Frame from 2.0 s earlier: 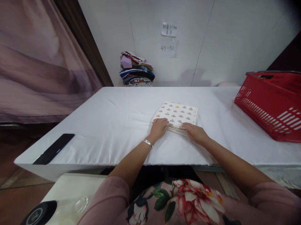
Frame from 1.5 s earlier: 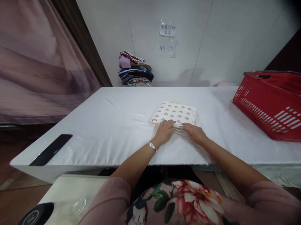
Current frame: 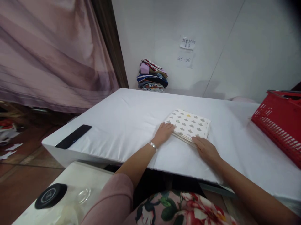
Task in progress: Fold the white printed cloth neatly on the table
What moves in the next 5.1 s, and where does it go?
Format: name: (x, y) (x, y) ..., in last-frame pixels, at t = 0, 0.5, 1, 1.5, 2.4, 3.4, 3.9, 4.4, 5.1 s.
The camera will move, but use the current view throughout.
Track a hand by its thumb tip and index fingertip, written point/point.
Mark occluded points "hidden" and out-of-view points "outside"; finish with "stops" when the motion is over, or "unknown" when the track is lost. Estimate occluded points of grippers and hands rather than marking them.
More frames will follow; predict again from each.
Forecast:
white printed cloth: (187, 126) (187, 125) (186, 123) (186, 123) (179, 126) stops
left hand: (171, 131)/(175, 128) (164, 124)/(168, 119) (176, 127)/(177, 122) (176, 128)/(177, 122) (167, 118)/(161, 120) (173, 119)/(169, 114) (174, 119)/(170, 114) (173, 125)/(169, 121) (172, 124)/(170, 122)
right hand: (197, 144)/(191, 138) (197, 145)/(189, 140) (189, 130)/(187, 122) (189, 127)/(193, 122) (188, 119)/(189, 113) (179, 119)/(181, 115) (179, 129)/(181, 123) (179, 128)/(181, 123) (181, 131)/(181, 126)

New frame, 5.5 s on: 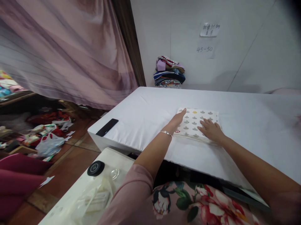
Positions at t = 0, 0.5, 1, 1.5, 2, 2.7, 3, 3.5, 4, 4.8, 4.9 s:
white printed cloth: (197, 124) (197, 124) (197, 124) (197, 124) (197, 124) (197, 124) (197, 124) (197, 124) (197, 124) (187, 119) (187, 119)
left hand: (187, 109)/(186, 113) (189, 107)/(191, 109) (182, 107)/(188, 111) (161, 96)/(170, 90) (161, 104)/(169, 98) (166, 104)/(176, 103) (188, 109)/(185, 109) (189, 113)/(186, 109) (188, 112)/(185, 108) (178, 107)/(173, 103) (176, 108)/(171, 105)
right hand: (200, 128)/(198, 125) (201, 129)/(200, 124) (202, 130)/(201, 124) (202, 130)/(201, 125) (200, 129)/(200, 124) (199, 127)/(199, 121) (198, 122)/(199, 118) (197, 118)/(198, 114) (197, 115)/(198, 111) (203, 128)/(210, 119) (204, 127)/(209, 118)

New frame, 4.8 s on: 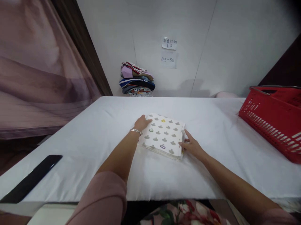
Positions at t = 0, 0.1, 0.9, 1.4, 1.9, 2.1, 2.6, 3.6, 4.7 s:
left hand: (152, 121)/(146, 117) (150, 123)/(144, 119) (139, 138)/(140, 136) (149, 149)/(153, 148) (159, 151)/(159, 148) (159, 151)/(159, 150) (159, 151)/(159, 149) (160, 151)/(161, 152) (160, 152)/(162, 152)
right hand: (181, 142)/(185, 130) (181, 141)/(184, 129) (172, 152)/(168, 147) (170, 156)/(166, 152) (170, 155)/(166, 152) (170, 154)/(166, 151) (169, 155)/(166, 151) stops

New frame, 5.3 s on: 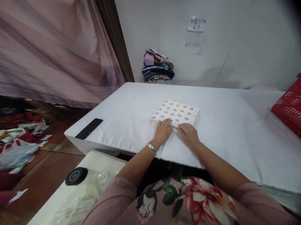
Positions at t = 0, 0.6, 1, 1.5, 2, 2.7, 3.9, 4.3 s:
left hand: (172, 129)/(173, 129) (172, 128)/(173, 130) (160, 124)/(162, 123) (171, 128)/(171, 128) (171, 128)/(172, 129) (174, 130)/(175, 130) (176, 132)/(177, 131) (176, 132)/(178, 130)
right hand: (179, 128)/(177, 127) (177, 131)/(176, 128) (179, 128)/(177, 126) (179, 127)/(177, 125) (179, 128)/(177, 125) (180, 127)/(178, 124) (180, 127)/(178, 124) (182, 133)/(177, 125)

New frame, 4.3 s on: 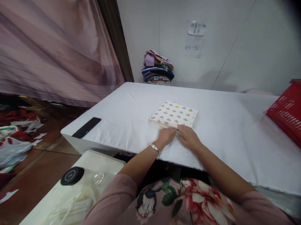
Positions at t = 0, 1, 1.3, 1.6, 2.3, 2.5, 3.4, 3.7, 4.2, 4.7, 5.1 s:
left hand: (175, 132)/(177, 131) (169, 128)/(170, 128) (164, 126)/(164, 126) (163, 126)/(163, 126) (161, 126)/(162, 126) (161, 126)/(162, 126) (161, 126)/(162, 126) (159, 125)/(158, 125) (155, 126)/(157, 124) (155, 124)/(157, 124) (153, 123)/(155, 125)
right hand: (181, 134)/(176, 125) (181, 130)/(178, 124) (181, 130)/(178, 123) (180, 130)/(178, 124) (180, 131)/(177, 125) (180, 131)/(176, 125) (174, 128)/(167, 119) (174, 127)/(167, 119) (173, 127)/(167, 121) (170, 128)/(162, 121) (169, 130)/(160, 124)

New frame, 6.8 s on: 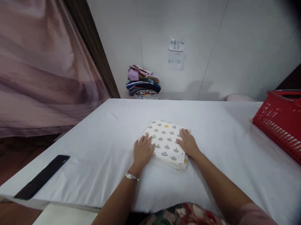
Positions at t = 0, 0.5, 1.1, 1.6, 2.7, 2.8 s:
white printed cloth: (166, 142) (166, 142) (170, 136) (168, 135) (170, 138) (170, 138)
left hand: (153, 144)/(152, 138) (147, 139)/(145, 134) (154, 144)/(148, 139) (163, 145)/(161, 137) (163, 129)/(160, 123) (163, 129)/(159, 123)
right hand: (178, 139)/(179, 132) (182, 137)/(188, 129) (183, 124)/(183, 119) (169, 147)/(168, 138) (169, 126)/(172, 120) (168, 126)/(171, 119)

